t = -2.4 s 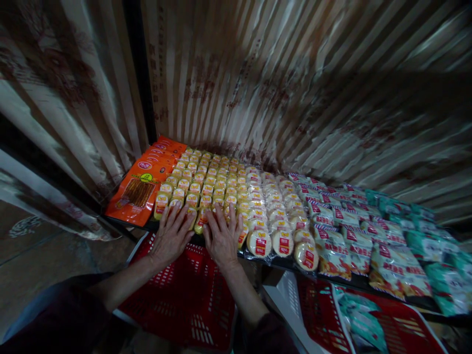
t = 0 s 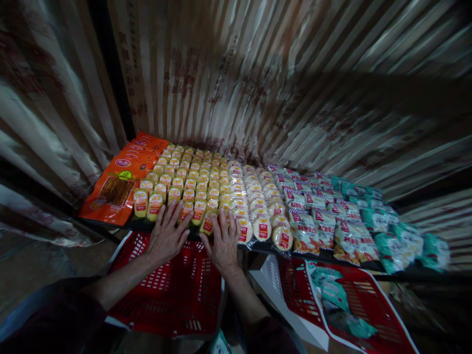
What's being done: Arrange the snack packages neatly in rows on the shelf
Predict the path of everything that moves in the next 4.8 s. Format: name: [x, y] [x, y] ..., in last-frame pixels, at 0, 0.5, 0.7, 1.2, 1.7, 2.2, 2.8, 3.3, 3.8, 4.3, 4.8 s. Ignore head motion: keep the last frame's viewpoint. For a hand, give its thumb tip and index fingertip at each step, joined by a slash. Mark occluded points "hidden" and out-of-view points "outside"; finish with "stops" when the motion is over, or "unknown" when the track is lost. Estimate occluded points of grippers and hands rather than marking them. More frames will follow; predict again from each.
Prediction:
left hand: [189, 230]/[194, 212] [192, 232]/[198, 212] [195, 231]/[203, 213] [195, 231]/[201, 215] [196, 231]/[201, 216] [193, 229]/[200, 215] [196, 229]/[201, 210] [169, 225]/[169, 206] [172, 226]/[171, 205] [175, 225]/[174, 203] [182, 226]/[187, 208]
right hand: [204, 233]/[211, 215] [205, 230]/[212, 213] [199, 233]/[210, 213] [203, 229]/[210, 210] [205, 227]/[208, 211] [205, 226]/[206, 208] [205, 222]/[207, 205] [201, 222]/[206, 204] stops

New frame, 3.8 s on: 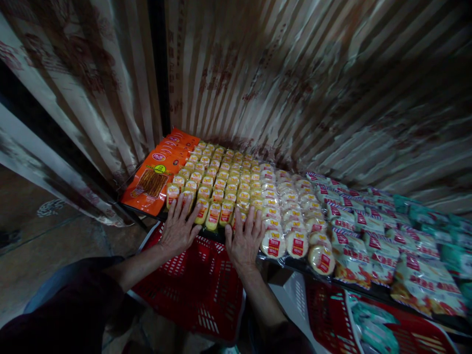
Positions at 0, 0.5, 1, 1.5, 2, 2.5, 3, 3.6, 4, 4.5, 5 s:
left hand: [200, 226]/[202, 204] [203, 225]/[205, 204] [210, 227]/[217, 210] [217, 229]/[222, 209] [216, 226]/[223, 208] [220, 228]/[227, 211] [225, 241]/[238, 228] [228, 249]/[241, 237] [227, 248]/[242, 236] [226, 246]/[242, 235] [235, 260]/[250, 250]
right hand: [229, 226]/[238, 208] [229, 225]/[237, 208] [229, 226]/[237, 208] [230, 225]/[237, 209] [231, 225]/[239, 208] [234, 227]/[242, 210] [249, 242]/[255, 225] [251, 241]/[250, 227] [250, 238]/[254, 221] [250, 234]/[253, 218] [280, 252]/[285, 237]

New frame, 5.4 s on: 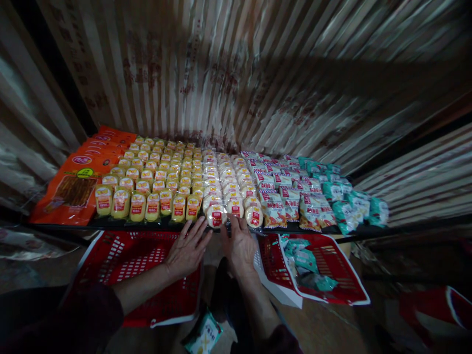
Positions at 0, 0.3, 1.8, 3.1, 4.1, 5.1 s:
left hand: [206, 248]/[212, 232] [207, 246]/[210, 228] [201, 234]/[204, 214] [200, 229]/[206, 211] [181, 244]/[183, 222] [178, 232]/[183, 214]
right hand: [224, 224]/[228, 214] [221, 225]/[223, 213] [214, 210]/[223, 196] [211, 211]/[220, 197] [185, 222]/[186, 205] [183, 222]/[184, 204]

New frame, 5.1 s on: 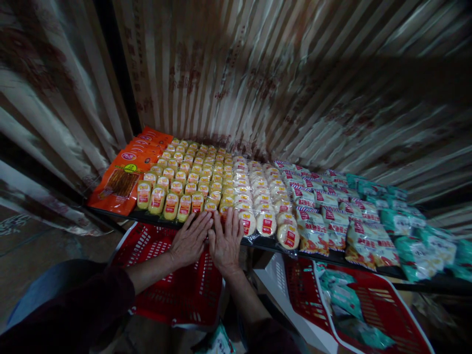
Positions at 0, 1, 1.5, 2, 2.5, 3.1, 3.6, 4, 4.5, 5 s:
left hand: [206, 238]/[213, 221] [188, 233]/[191, 212] [185, 229]/[186, 209] [179, 238]/[189, 220] [190, 255]/[208, 245] [219, 268]/[237, 252] [245, 281]/[265, 265] [252, 254]/[257, 234] [257, 252]/[260, 232] [263, 247]/[264, 227]
right hand: [212, 229]/[216, 211] [196, 227]/[197, 210] [198, 226]/[198, 208] [191, 242]/[188, 223] [188, 251]/[184, 228] [209, 263]/[203, 240] [241, 270]/[236, 249] [275, 242]/[278, 225] [283, 249]/[286, 233] [283, 240]/[291, 224]

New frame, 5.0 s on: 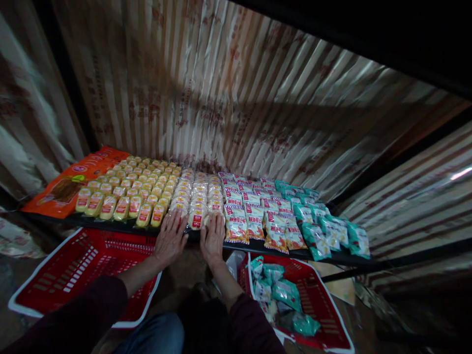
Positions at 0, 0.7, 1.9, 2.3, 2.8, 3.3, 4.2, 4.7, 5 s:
left hand: [186, 234]/[187, 217] [191, 225]/[192, 209] [222, 238]/[224, 223] [220, 234]/[223, 220] [218, 231]/[219, 216] [220, 232]/[217, 215] [221, 232]/[219, 215] stops
right hand: [205, 227]/[213, 214] [207, 217]/[212, 205] [237, 235]/[239, 221] [233, 232]/[237, 219] [225, 227]/[224, 215] [221, 219]/[218, 206] [231, 225]/[227, 214] [243, 225]/[236, 212] [245, 225]/[236, 215]

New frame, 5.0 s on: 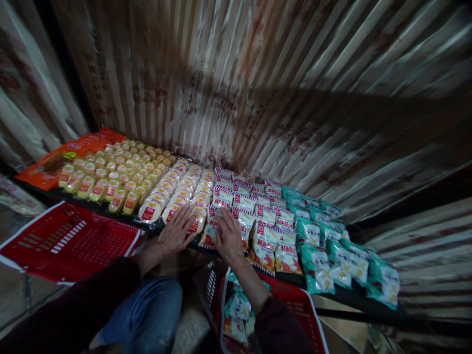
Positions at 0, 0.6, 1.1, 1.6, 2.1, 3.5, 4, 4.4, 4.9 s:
left hand: [195, 232]/[197, 214] [194, 232]/[197, 215] [194, 237]/[200, 221] [221, 253]/[223, 234] [216, 246]/[224, 231] [226, 249]/[235, 232] [242, 254]/[253, 239] [254, 280]/[265, 264] [257, 271]/[268, 253]
right hand: [220, 229]/[213, 216] [208, 231]/[209, 218] [212, 235]/[215, 220] [236, 236]/[241, 223] [234, 238]/[240, 225] [239, 240]/[240, 225] [258, 242]/[256, 227] [270, 258]/[271, 243] [270, 256]/[269, 241]

